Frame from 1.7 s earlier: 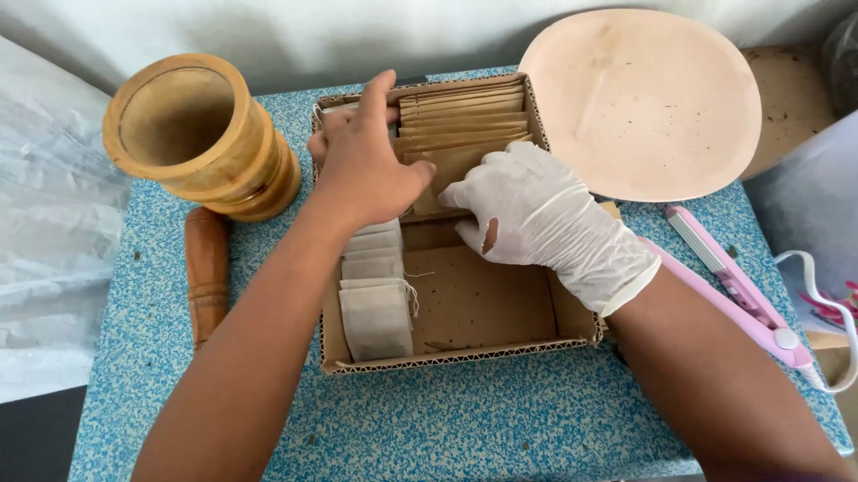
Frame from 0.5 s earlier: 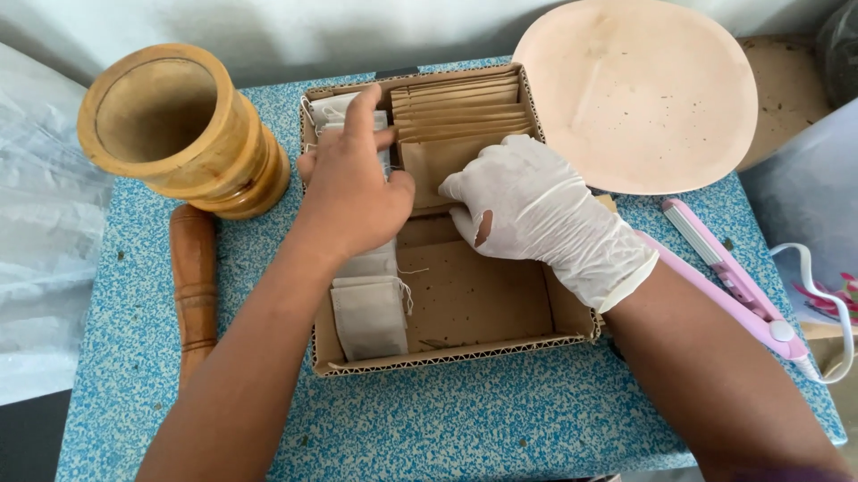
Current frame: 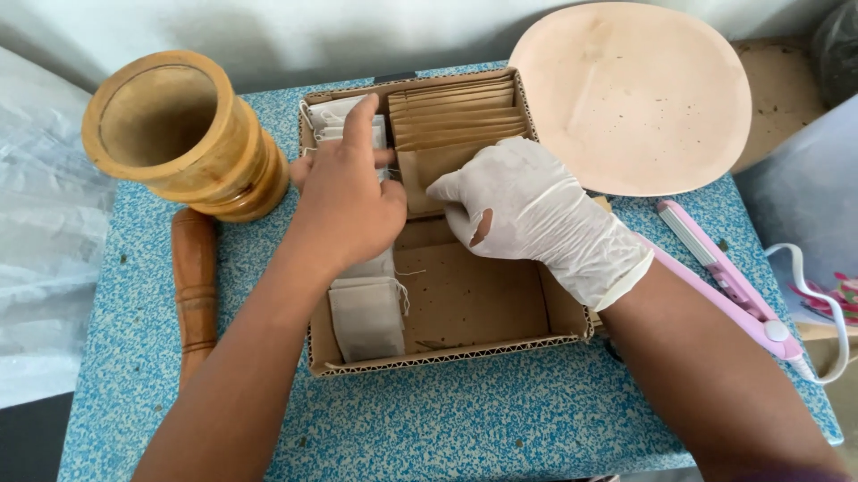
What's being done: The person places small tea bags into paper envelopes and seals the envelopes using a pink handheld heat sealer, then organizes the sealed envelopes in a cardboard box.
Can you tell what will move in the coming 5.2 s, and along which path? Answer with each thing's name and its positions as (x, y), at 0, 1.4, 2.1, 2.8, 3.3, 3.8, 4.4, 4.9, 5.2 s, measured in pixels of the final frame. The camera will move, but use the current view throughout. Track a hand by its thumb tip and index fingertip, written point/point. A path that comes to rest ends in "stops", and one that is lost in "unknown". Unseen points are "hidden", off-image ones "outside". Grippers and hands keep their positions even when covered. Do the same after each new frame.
white tea bag: hidden hidden hidden hidden (369, 222) (381, 228) (384, 229) (393, 205) (443, 202)
left hand: (383, 183)/(375, 101) (413, 205)/(424, 157) (428, 211)/(435, 192) (392, 185)/(400, 166) (362, 236)/(367, 229) (330, 231)/(349, 248) (341, 222)/(348, 225) (370, 186)/(386, 181) (429, 199)/(415, 184)
right hand: (460, 208)/(463, 211) (483, 187)/(456, 169) (464, 208)/(443, 172) (453, 204)/(443, 175) (425, 267)/(379, 251) (440, 271)/(385, 248) (436, 271)/(384, 245) (441, 243)/(428, 251) (465, 191)/(456, 150)

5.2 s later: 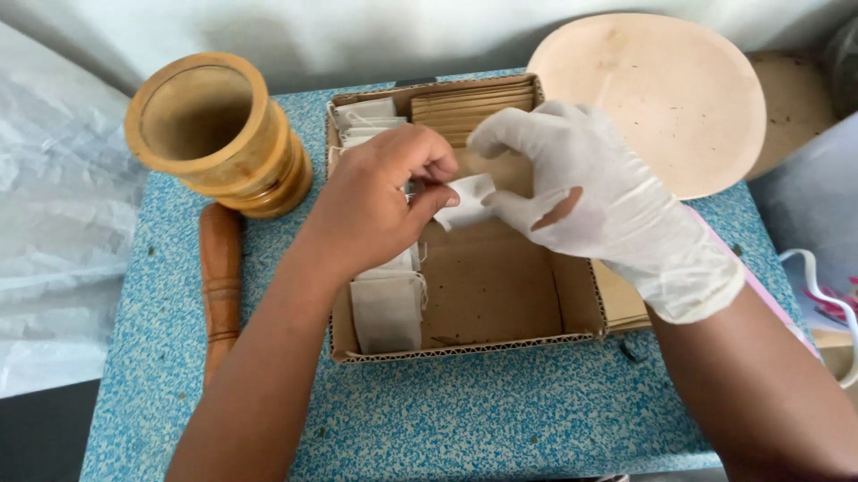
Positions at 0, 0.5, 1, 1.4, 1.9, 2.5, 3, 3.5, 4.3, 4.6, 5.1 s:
pink heat sealer: (757, 281) (757, 281) (757, 281) (757, 281) (757, 281) (757, 281) (749, 285) (805, 298) (544, 174) (556, 148) (535, 164)
left hand: (453, 197)/(442, 182) (460, 201)/(454, 164) (447, 190)/(444, 170) (445, 185)/(440, 167) (528, 191)/(517, 98) (736, 281)/(774, 200) (692, 268)/(723, 240) (723, 300)/(770, 242) (510, 231)/(494, 101) (457, 203)/(444, 172) (442, 185)/(440, 178)
right hand: (487, 190)/(480, 151) (505, 181)/(494, 172) (502, 178)/(495, 173) (484, 176)/(489, 152) (534, 174)/(519, 137) (742, 285)/(799, 241) (737, 314)/(807, 252) (826, 311)/outside (528, 221)/(498, 152) (555, 177)/(554, 140) (508, 198)/(522, 127)

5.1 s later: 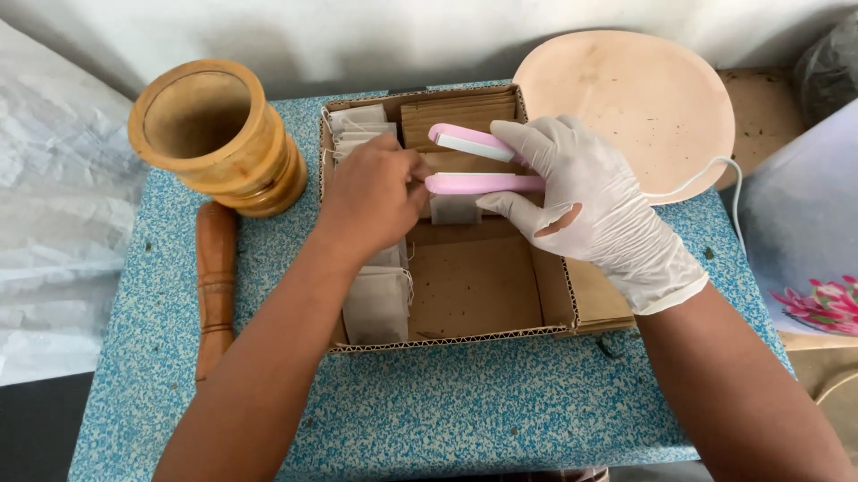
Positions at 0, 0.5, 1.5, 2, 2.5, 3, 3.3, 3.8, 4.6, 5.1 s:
pink heat sealer: (507, 166) (491, 141) (475, 162) (474, 160) (473, 161) (468, 163) (462, 155) (468, 155) stops
white tea bag: (454, 206) (437, 187) (437, 191) stops
left hand: (425, 187)/(424, 180) (409, 169)/(409, 162) (408, 179)/(393, 161) (406, 178)/(389, 163) (408, 177)/(391, 166) (437, 190)/(428, 165) (425, 183)/(415, 160) stops
right hand: (484, 197)/(496, 131) (479, 169)/(478, 110) (465, 180)/(466, 133) (465, 180)/(466, 130) (463, 178)/(467, 136) (456, 179)/(463, 140) (453, 174)/(454, 120) (459, 181)/(466, 113) stops

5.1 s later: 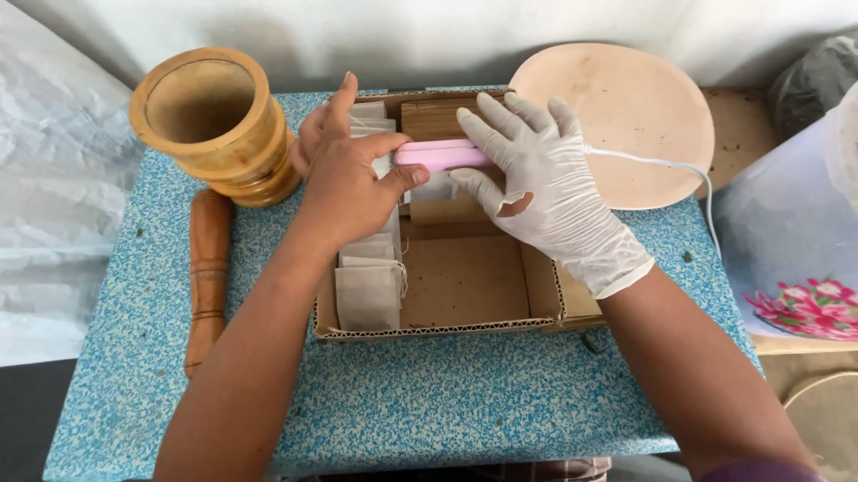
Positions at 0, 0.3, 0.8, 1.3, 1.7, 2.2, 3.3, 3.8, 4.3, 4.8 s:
right hand: (455, 178)/(462, 116) (455, 179)/(462, 118) (455, 185)/(461, 119) (454, 182)/(463, 118) (454, 177)/(466, 107) (466, 159)/(466, 109) (467, 160)/(462, 114) (461, 167)/(466, 132) (463, 165)/(473, 145) (465, 164)/(474, 138)

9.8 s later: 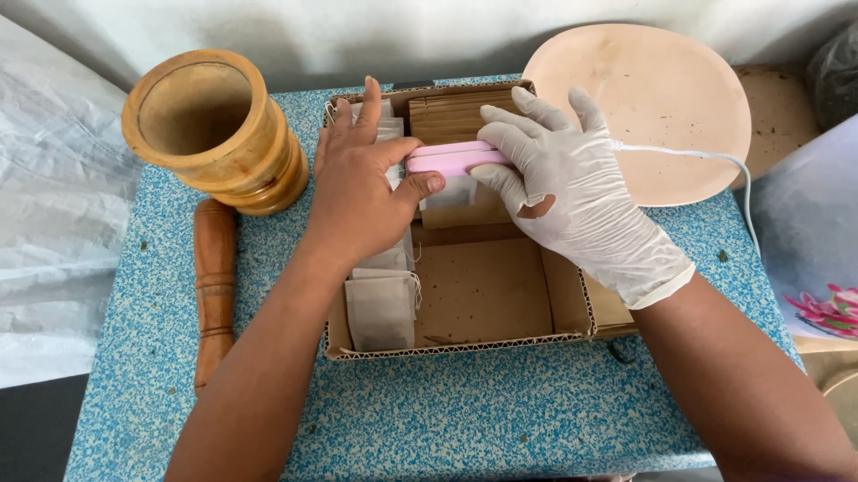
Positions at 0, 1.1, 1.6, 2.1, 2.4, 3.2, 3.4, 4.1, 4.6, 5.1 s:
pink heat sealer: (477, 157) (479, 158) (486, 152) (531, 126) (666, 151) (737, 280) (721, 274) (786, 300) stops
brown paper envelope: (609, 305) (609, 305) (609, 305) (609, 305) (609, 305) (609, 305) (609, 305) (604, 274) (646, 245) (701, 166)
left hand: (441, 178)/(430, 158) (441, 183)/(430, 161) (450, 178)/(420, 127) (460, 172)/(444, 82) (582, 150)/(609, 96) (650, 270)/(657, 250) (632, 260)/(641, 246) (591, 226)/(589, 217) (636, 203)/(626, 210) (656, 117)/(624, 142)
right hand: (476, 168)/(487, 131) (481, 168)/(489, 141) (482, 173)/(493, 132) (508, 157)/(528, 94) (612, 189)/(658, 139) (670, 305)/(739, 299) (667, 300)/(750, 291) (624, 295)/(638, 240) (648, 272)/(674, 214) (694, 213)/(694, 197)

